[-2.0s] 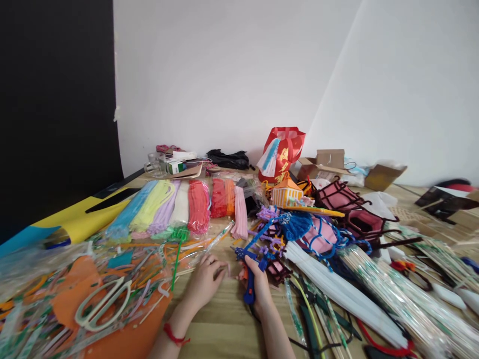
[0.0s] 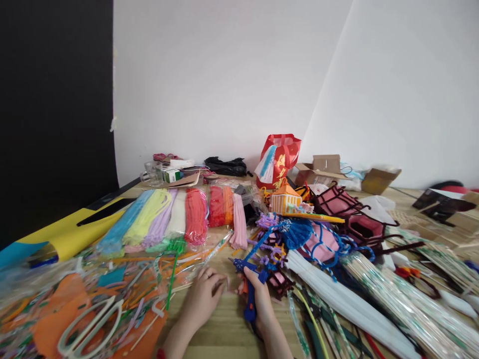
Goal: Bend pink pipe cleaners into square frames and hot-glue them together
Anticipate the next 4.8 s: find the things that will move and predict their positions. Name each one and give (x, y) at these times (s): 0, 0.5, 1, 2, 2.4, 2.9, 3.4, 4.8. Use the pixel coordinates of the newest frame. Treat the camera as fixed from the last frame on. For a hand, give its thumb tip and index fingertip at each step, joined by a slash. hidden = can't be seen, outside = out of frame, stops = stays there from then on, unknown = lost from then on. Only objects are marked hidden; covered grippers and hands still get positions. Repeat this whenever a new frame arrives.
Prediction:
blue hot glue gun: (249, 278) (250, 277) (250, 278) (255, 276) (255, 278) (254, 277) (256, 276) (257, 298)
right hand: (246, 267)/(239, 277) (246, 267)/(240, 276) (247, 267)/(240, 276) (253, 265)/(244, 269) (253, 266)/(243, 275) (252, 264)/(243, 275) (256, 265)/(247, 279) (248, 298)/(252, 316)

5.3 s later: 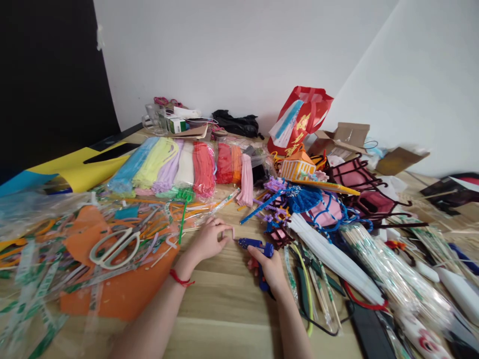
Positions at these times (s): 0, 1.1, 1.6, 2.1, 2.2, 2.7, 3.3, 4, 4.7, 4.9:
blue hot glue gun: (257, 247) (258, 247) (258, 246) (268, 246) (270, 246) (274, 241) (285, 237) (283, 237) (262, 246) (265, 244)
right hand: (249, 246)/(251, 260) (250, 245)/(251, 262) (251, 246)/(251, 260) (264, 241)/(259, 245) (267, 239)/(260, 244) (282, 238)/(268, 243) (276, 248)/(280, 234) (283, 240)/(278, 248) (268, 241)/(261, 251) (266, 243)/(260, 251)

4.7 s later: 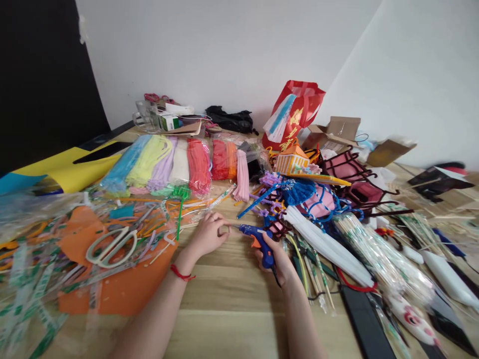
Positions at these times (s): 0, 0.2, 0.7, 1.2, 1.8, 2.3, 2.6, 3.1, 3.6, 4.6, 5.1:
blue hot glue gun: (259, 238) (262, 237) (260, 230) (258, 232) (314, 230) (295, 230) stops
pink pipe cleaner bent into a square: (230, 234) (229, 235) (229, 235) (222, 242) (220, 241) (220, 242) (223, 243) (226, 242) stops
left hand: (227, 233)/(231, 228) (225, 234)/(230, 229) (226, 237)/(228, 228) (218, 244)/(220, 236) (214, 245)/(218, 236) (215, 245)/(219, 236) (219, 244)/(223, 234) (221, 243)/(227, 234) (221, 244)/(227, 235) (225, 243)/(231, 232) (224, 244)/(232, 229)
right hand: (265, 233)/(258, 243) (263, 235)/(257, 243) (260, 234)/(255, 240) (251, 245)/(255, 240) (308, 238)/(313, 232) (302, 246)/(306, 222) (271, 247)/(266, 236) (231, 247)/(228, 246) stops

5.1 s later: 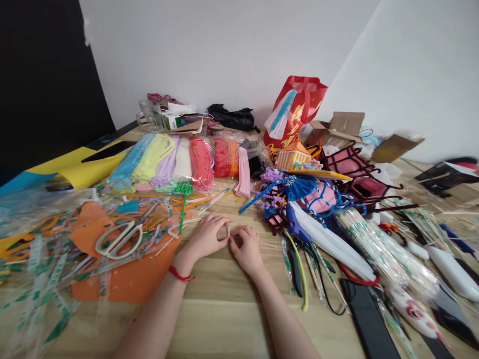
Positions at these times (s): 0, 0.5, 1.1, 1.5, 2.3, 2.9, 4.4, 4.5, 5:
pink pipe cleaner bent into a square: (228, 234) (228, 234) (230, 235) (229, 236) (231, 233) (227, 243) (242, 232) stops
left hand: (225, 237)/(232, 224) (225, 237)/(233, 226) (229, 232)/(231, 221) (229, 223)/(228, 232) (230, 223)/(229, 226) (222, 238)/(220, 243) (235, 231)/(231, 239) stops
right hand: (232, 240)/(230, 237) (233, 240)/(232, 238) (236, 238)/(232, 237) (238, 238)/(232, 237) (230, 238)/(229, 239) (222, 249)/(221, 248) (245, 230)/(240, 235) (243, 232)/(240, 235) (240, 236)/(237, 241)

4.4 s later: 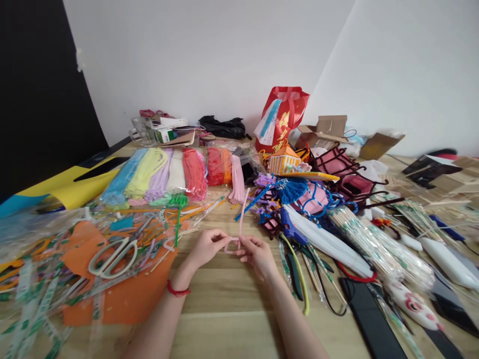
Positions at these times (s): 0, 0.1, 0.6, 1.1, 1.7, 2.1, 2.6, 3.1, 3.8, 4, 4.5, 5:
pink pipe cleaner bent into a square: (239, 239) (239, 239) (238, 242) (243, 245) (240, 244) (239, 242) (239, 242) (239, 239) (240, 240) (240, 240) (241, 242) (251, 234)
left hand: (231, 239)/(229, 248) (231, 239)/(229, 248) (231, 239)/(228, 248) (232, 236)/(231, 246) (233, 239)/(230, 247) (231, 237)/(229, 243) (231, 236)/(229, 242) (233, 239)/(233, 248) (234, 238)/(234, 243) (233, 237)/(234, 242) (236, 237)/(236, 244) (233, 232)/(233, 229)
right hand: (241, 238)/(237, 243) (240, 239)/(237, 243) (236, 244)/(234, 250) (238, 244)/(240, 251) (238, 244)/(238, 250) (239, 243)/(235, 246) (240, 243)/(237, 248) (242, 239)/(237, 242) (241, 243)/(242, 240) (243, 242)/(240, 240) (240, 247)/(236, 247) (245, 241)/(246, 236)

